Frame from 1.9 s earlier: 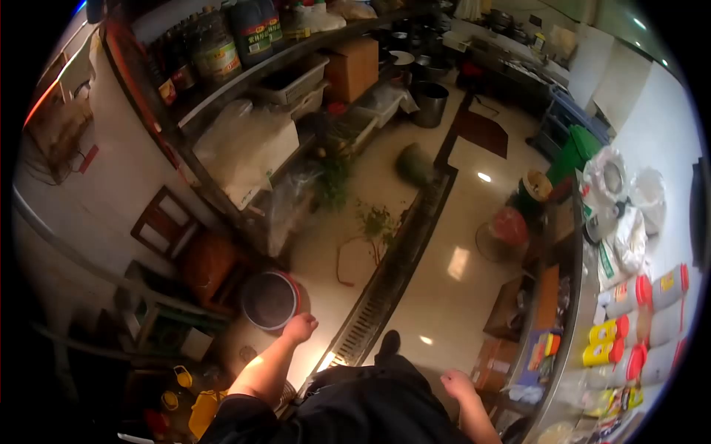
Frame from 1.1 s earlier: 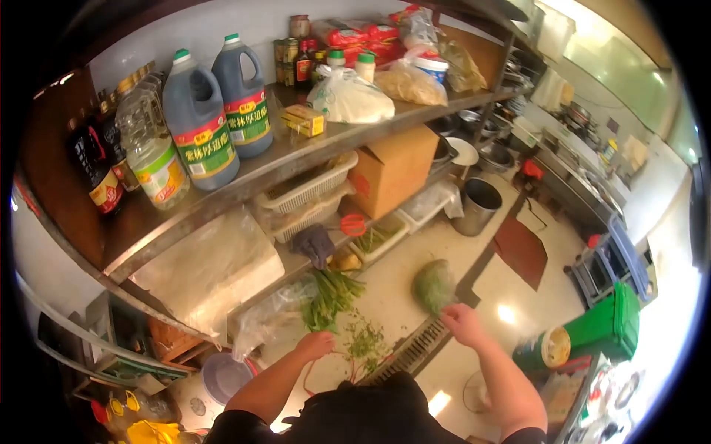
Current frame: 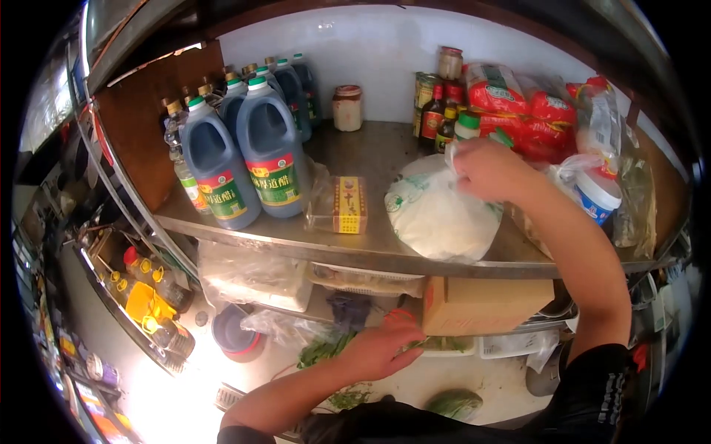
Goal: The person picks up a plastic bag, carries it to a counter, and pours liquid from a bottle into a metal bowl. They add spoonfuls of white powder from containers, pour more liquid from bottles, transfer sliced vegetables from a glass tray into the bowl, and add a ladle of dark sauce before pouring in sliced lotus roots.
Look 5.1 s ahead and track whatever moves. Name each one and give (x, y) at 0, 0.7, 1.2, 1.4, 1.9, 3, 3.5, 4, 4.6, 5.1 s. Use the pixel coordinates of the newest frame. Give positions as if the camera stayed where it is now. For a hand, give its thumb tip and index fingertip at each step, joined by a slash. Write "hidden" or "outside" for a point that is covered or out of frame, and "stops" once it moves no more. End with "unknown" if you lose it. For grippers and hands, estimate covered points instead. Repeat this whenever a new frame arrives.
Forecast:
white plastic bag with green print: (442, 211) (455, 213) (458, 211) (453, 201) (456, 215) (448, 222) (441, 231) (457, 223) (464, 228) outside
left hand: (417, 353)/(420, 336) (468, 207)/(467, 184) (461, 207)/(451, 196) (470, 232)/(466, 220) (456, 194)/(438, 171) (458, 322)/(460, 312) (453, 333)/(460, 321) (461, 348)/(454, 343) (441, 377)/(439, 373) (164, 425)/(157, 420)
right hand: (468, 177)/(467, 170) (489, 203)/(484, 181) (477, 159)/(473, 153) (483, 135)/(473, 136) (469, 185)/(453, 149) (475, 239)/(457, 180) (435, 235)/(422, 199) (489, 92)/(469, 66) (490, 40)/(497, 47) (280, 344)/(291, 348)

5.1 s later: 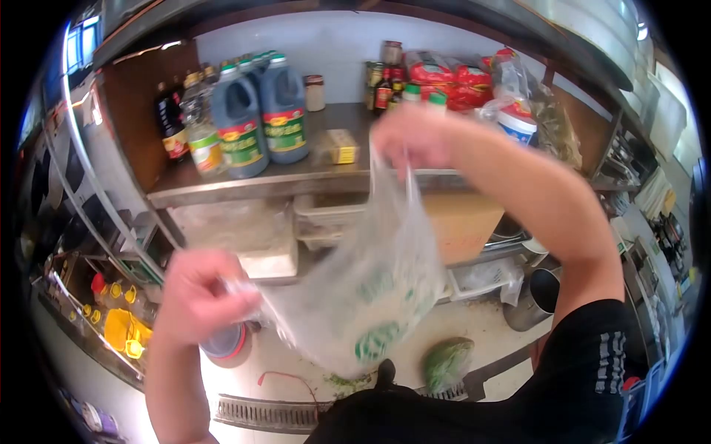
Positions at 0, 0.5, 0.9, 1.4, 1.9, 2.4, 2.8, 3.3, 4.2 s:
white plastic bag with green print: (367, 291) (201, 436) (150, 420) (100, 407) hidden hidden hidden hidden hidden
left hand: (255, 296)/(243, 297) (196, 432)/(196, 431) (129, 410)/(134, 414) (97, 409)/(97, 410) unknown
right hand: (373, 148)/(377, 152) (207, 420)/(190, 413) (144, 424)/(140, 420) (95, 399)/(99, 403) unknown

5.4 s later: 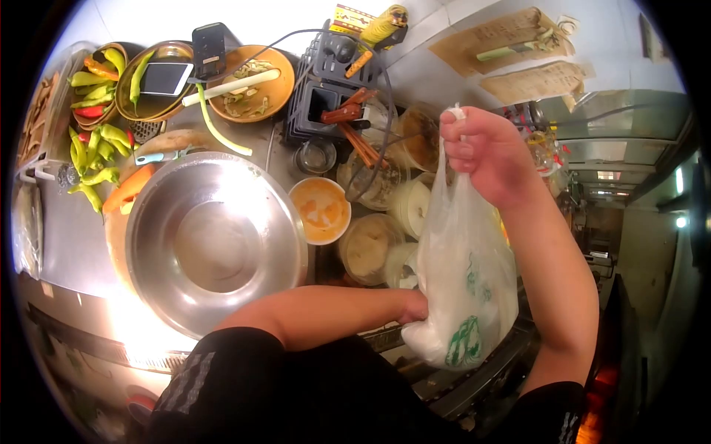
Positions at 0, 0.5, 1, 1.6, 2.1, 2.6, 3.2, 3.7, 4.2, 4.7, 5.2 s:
white plastic bag with green print: (464, 277) (451, 262) (455, 257) (454, 260) (449, 258) (485, 313) hidden hidden hidden hidden hidden
left hand: (455, 317)/(465, 313) (455, 302)/(465, 301) (461, 305)/(470, 304) (437, 313)/(447, 309) (436, 315)/(441, 312) (422, 325)/(439, 297) outside unknown
right hand: (461, 127)/(456, 123) (410, 120)/(407, 117) (403, 121)/(406, 123) (413, 126)/(416, 126) (490, 152)/(487, 150) (628, 342)/(625, 314) unknown

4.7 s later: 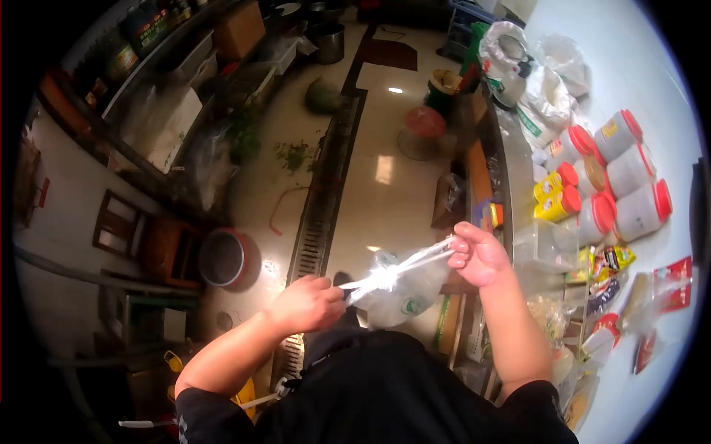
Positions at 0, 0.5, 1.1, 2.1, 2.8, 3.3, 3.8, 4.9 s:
white plastic bag with green print: (397, 291) (285, 69) outside outside hidden hidden hidden hidden
left hand: (334, 314)/(330, 310) (322, 73)/(329, 71) (233, 99)/(230, 105) (290, 166)/(294, 173) (357, 273)/(363, 276) (392, 332)/(397, 330) outside outside
right hand: (460, 228)/(466, 232) (339, 74)/(339, 68) outside (231, 77)/(229, 74) (239, 217)/(236, 216) (238, 396)/(237, 393) (259, 437)/(259, 436) unknown

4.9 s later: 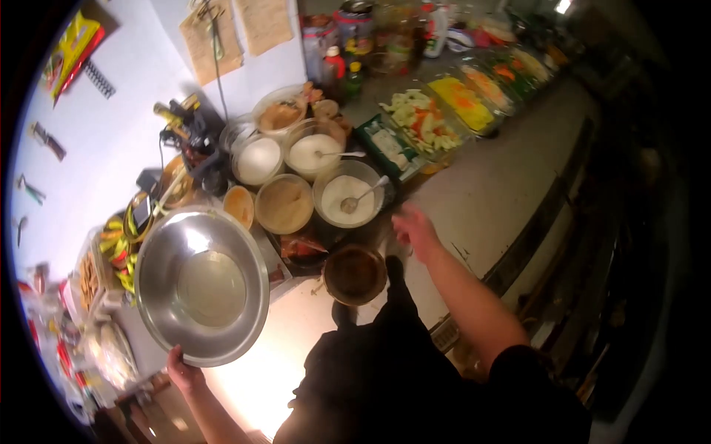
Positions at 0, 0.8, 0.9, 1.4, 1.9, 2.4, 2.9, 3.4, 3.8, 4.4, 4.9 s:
large stainless steel bowl: (202, 285) (275, 271) (273, 268) (270, 268) (271, 268) (270, 274) (268, 274) (267, 272) (270, 271) (262, 285) (253, 300)
small metal spoon: (363, 194) (350, 200) (352, 200) (354, 192) (324, 222) (353, 209) (360, 202) (348, 191) (313, 251) (326, 191) (289, 193)
left hand: (174, 349)/(178, 344) (268, 374)/(261, 365) (268, 369)/(261, 361) (269, 359)/(264, 352) (273, 359)/(268, 351) (283, 366)/(267, 353) (277, 363)/(274, 354) (277, 361)/(271, 351) (280, 360)/(273, 350) (281, 371)/(274, 362) (284, 386)/(269, 376)
right hand: (396, 221)/(403, 209) (358, 187)/(354, 189) (362, 181)/(359, 186) (373, 165)/(369, 170) (356, 207)/(345, 201) (362, 199)/(357, 199) (369, 182)/(367, 187) (369, 169)/(364, 173) (341, 242)/(327, 238) (346, 181)/(336, 179) (295, 186)/(290, 183)

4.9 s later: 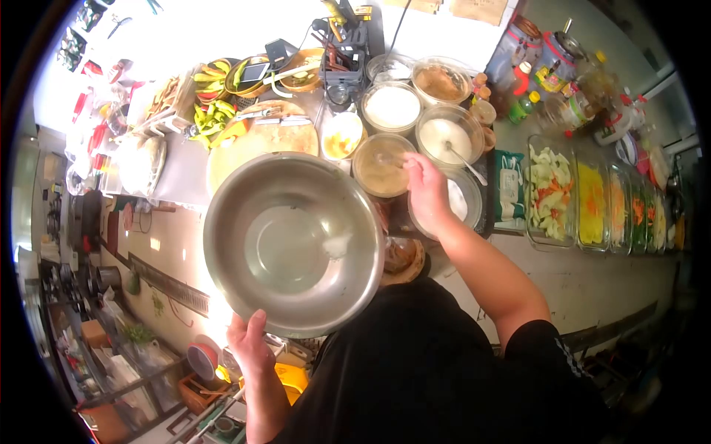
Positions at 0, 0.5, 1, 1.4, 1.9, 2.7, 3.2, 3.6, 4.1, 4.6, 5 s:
large stainless steel bowl: (293, 244) (283, 240) (320, 202) (360, 181) (365, 183) (368, 186) (370, 186) (378, 185) (384, 183) (380, 182) (388, 177)
small metal spoon: (399, 163) (418, 111) (414, 107) (398, 122) (447, 83) (439, 83) (442, 140) (444, 133) (447, 146) stops
left hand: (259, 317)/(255, 299) (245, 309)/(245, 295) (261, 268)/(262, 256) (315, 252)/(312, 250) (324, 261)/(324, 260) (329, 266)/(327, 261) (328, 263)/(322, 259) (334, 259)/(333, 257) (340, 258)/(333, 250) (339, 259)/(334, 256) (344, 252)/(338, 248)
right hand: (409, 165)/(406, 158) (426, 105)/(424, 104) (444, 97)/(438, 98) (448, 102)/(437, 102) (463, 74)/(458, 74) (475, 73)/(467, 74) (466, 129)/(460, 129) (489, 116)/(478, 119) (514, 116)/(518, 113) (535, 103)/(534, 99) (534, 105)/(533, 98)

